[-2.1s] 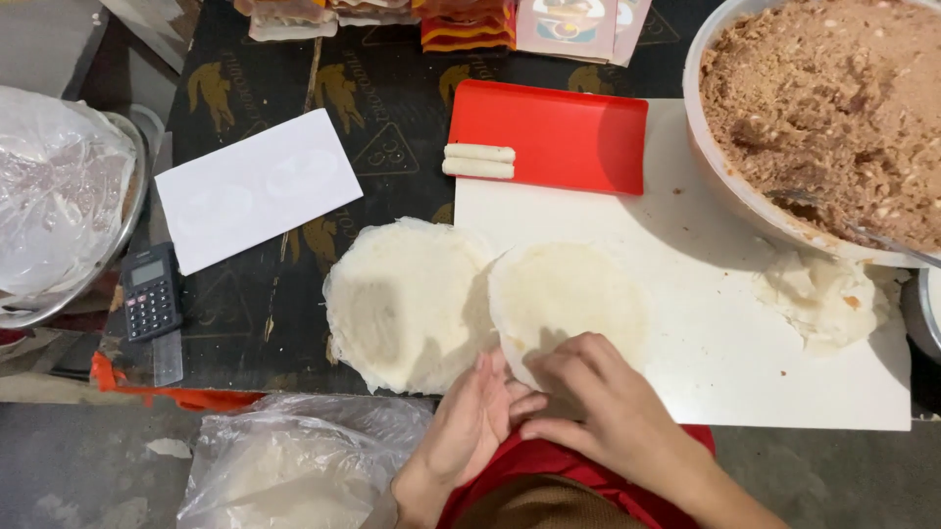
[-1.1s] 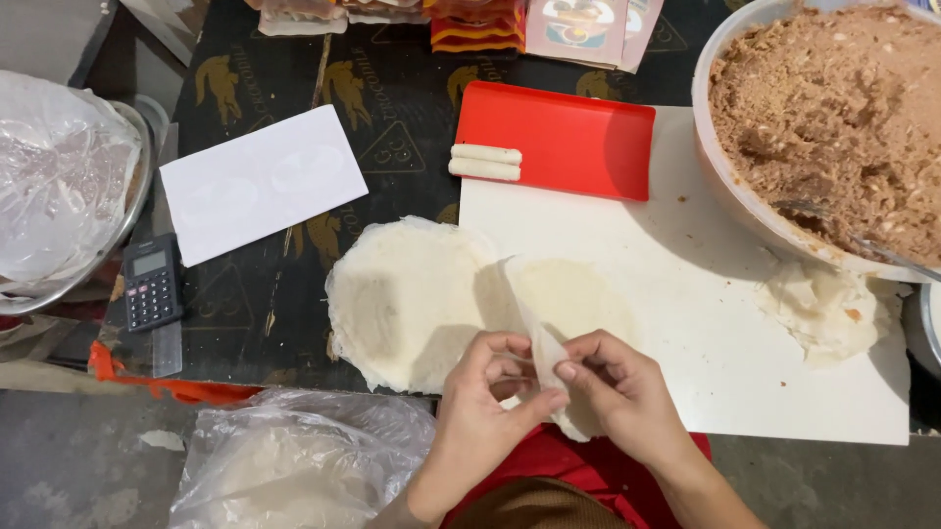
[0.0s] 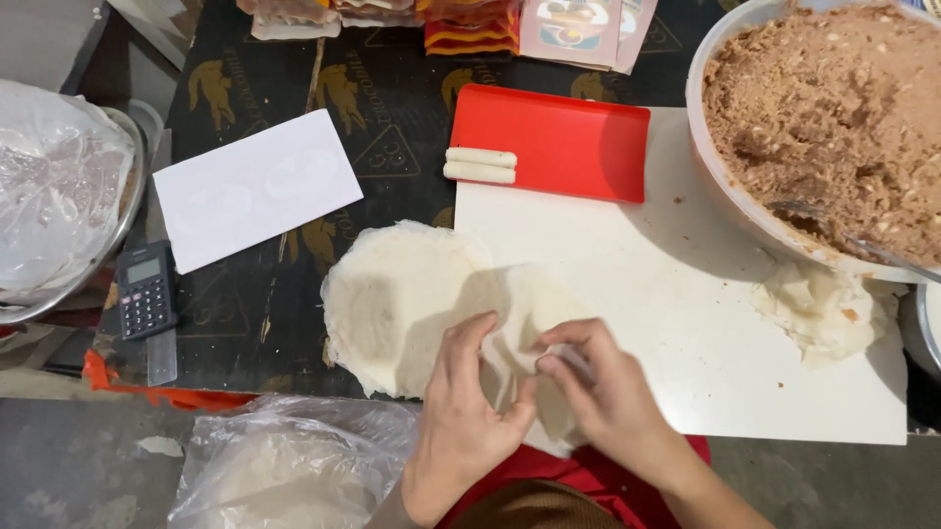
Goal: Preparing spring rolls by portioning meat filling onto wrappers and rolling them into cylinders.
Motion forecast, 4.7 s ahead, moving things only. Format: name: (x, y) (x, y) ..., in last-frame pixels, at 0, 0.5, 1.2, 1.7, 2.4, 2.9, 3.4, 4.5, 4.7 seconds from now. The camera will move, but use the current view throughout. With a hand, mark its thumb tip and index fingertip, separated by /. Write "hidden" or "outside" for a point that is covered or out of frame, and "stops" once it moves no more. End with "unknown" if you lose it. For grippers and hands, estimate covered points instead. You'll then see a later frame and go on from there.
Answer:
thin round spring roll wrapper: (538, 345) (570, 367) (662, 333) (675, 326) (621, 353) (612, 373) (602, 388) (606, 375) (606, 373)
thin round spring roll wrapper: (507, 360) (512, 390) (387, 311) (367, 313) stops
metal fork: (864, 245) (864, 245) (864, 245) (864, 245) (864, 245) (864, 245) (864, 245) (882, 175) (817, 167)
left hand: (517, 376)/(486, 328) (495, 378)/(485, 366) (378, 302)/(297, 270) (590, 297)/(627, 307) (577, 398)/(599, 378) (602, 408)/(617, 412) (602, 410)/(599, 424) (617, 405)/(610, 422) (613, 404)/(609, 422)
right hand: (554, 361)/(550, 342) (595, 339)/(598, 333) (714, 323)/(703, 301) (746, 354)/(739, 345) outside (933, 424)/(933, 417) (598, 384)/(576, 303) outside (870, 237)/(848, 181)

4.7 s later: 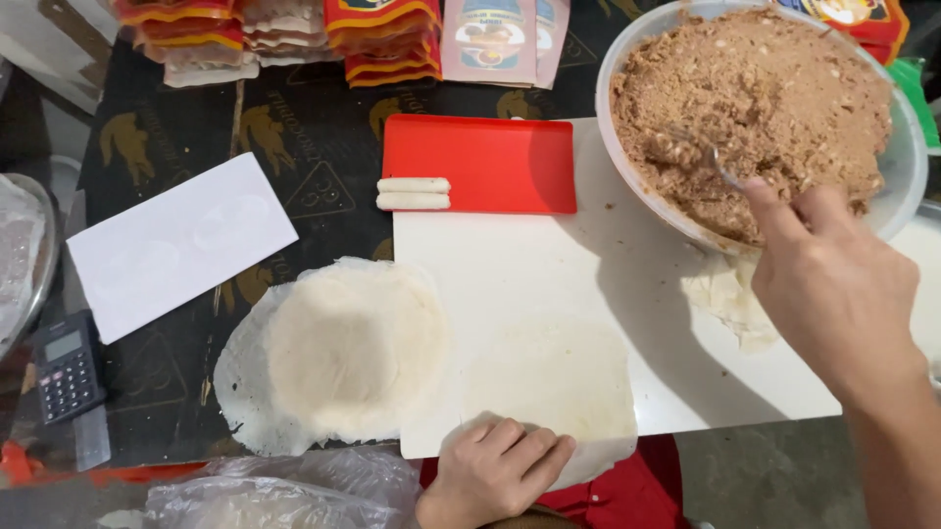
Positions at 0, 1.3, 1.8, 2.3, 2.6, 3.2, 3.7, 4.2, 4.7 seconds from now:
thin round spring roll wrapper: (550, 397) (546, 397) (547, 398) (545, 400) (546, 409) (552, 380) (544, 381) (553, 377) (543, 381)
metal fork: (723, 170) (662, 416) (605, 418) (598, 428) (628, 338) (765, 226) stops
left hand: (560, 427)/(558, 446) (546, 425)/(544, 421) (530, 455)/(536, 453) (540, 452)/(529, 464) (547, 450)/(536, 460) (572, 453)/(545, 387) (505, 448)/(490, 406) (529, 431)/(531, 431) (552, 432)/(554, 408)
right hand: (777, 232)/(751, 182) (736, 449)/(679, 411) (722, 454)/(631, 408) (699, 467)/(616, 421) (728, 377)/(664, 346) (554, 440)/(558, 378) (567, 439)/(544, 410) (575, 448)/(538, 422) (589, 465)/(562, 423)

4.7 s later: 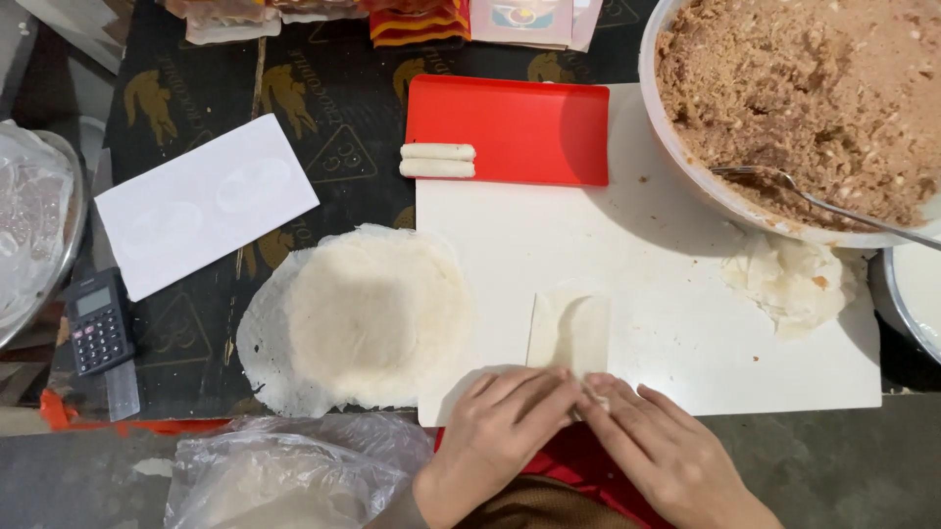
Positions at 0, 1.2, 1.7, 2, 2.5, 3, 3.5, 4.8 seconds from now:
thin round spring roll wrapper: (569, 353) (569, 330) (575, 302) (578, 283) (476, 157) (435, 133) stops
thin round spring roll wrapper: (326, 328) (326, 328) (326, 328) (326, 328) (326, 328) (326, 328) (350, 324) (558, 353)
left hand: (574, 406)/(577, 382) (545, 352)/(547, 335) (568, 348)/(556, 284) (571, 312)/(552, 249) (437, 178)/(415, 121) (406, 202)/(389, 145) (410, 333)/(404, 336) (545, 391)/(559, 405)
right hand: (610, 441)/(584, 397) (606, 369)/(593, 336) (577, 360)/(593, 285) (577, 321)/(600, 243) (518, 163)/(514, 158) (506, 160)/(465, 121) (447, 346)/(410, 291) unknown

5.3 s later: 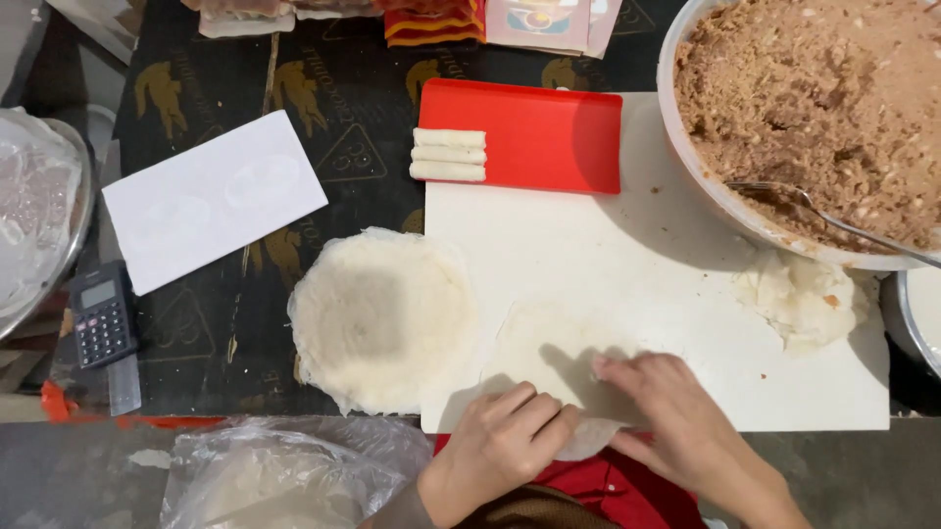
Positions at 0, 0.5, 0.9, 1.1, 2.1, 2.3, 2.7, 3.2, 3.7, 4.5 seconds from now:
thin round spring roll wrapper: (566, 375) (596, 364) (583, 368) (574, 376) (566, 377) (577, 372) (586, 379) (584, 384) (580, 384) (574, 377)
metal fork: (835, 222) (835, 222) (835, 222) (835, 222) (835, 222) (835, 222) (838, 227) (805, 219) (686, 356) (617, 409)
left hand: (564, 400)/(563, 414) (585, 360)/(575, 325) (571, 402)/(577, 411) (570, 421)/(580, 421) (573, 417)/(581, 423) (575, 408)/(582, 422) (568, 405)/(584, 424) (565, 405)/(583, 423) (567, 416)/(591, 417) (546, 412)/(538, 396)
right hand: (604, 439)/(605, 368) (677, 357)/(719, 283) (649, 398)/(653, 327) (614, 383)/(596, 315) (534, 379)/(506, 315) (584, 348)/(599, 281) (927, 295)/(883, 236) (847, 269)/(819, 211) (743, 389)/(696, 357) (717, 456)/(640, 399)

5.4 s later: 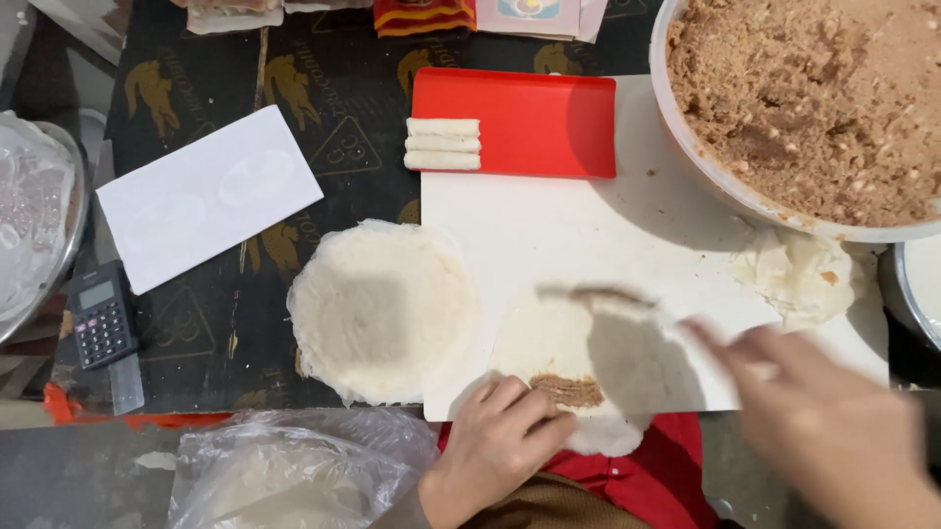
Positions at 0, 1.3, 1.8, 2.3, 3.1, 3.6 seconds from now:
thin round spring roll wrapper: (575, 370) (580, 342) (566, 333) (561, 325) (561, 309) (567, 279)
metal fork: (669, 314) (823, 188) stops
left hand: (578, 416)/(567, 419) (541, 401)/(543, 386) (578, 407)/(583, 374) (567, 358)/(548, 351) (522, 322)/(535, 307) (573, 315)/(546, 242)
right hand: (737, 359)/(719, 339) (563, 402)/(547, 383) (627, 410)/(612, 387) (599, 369)/(577, 337) (605, 332)/(585, 301) (554, 329)/(578, 239)

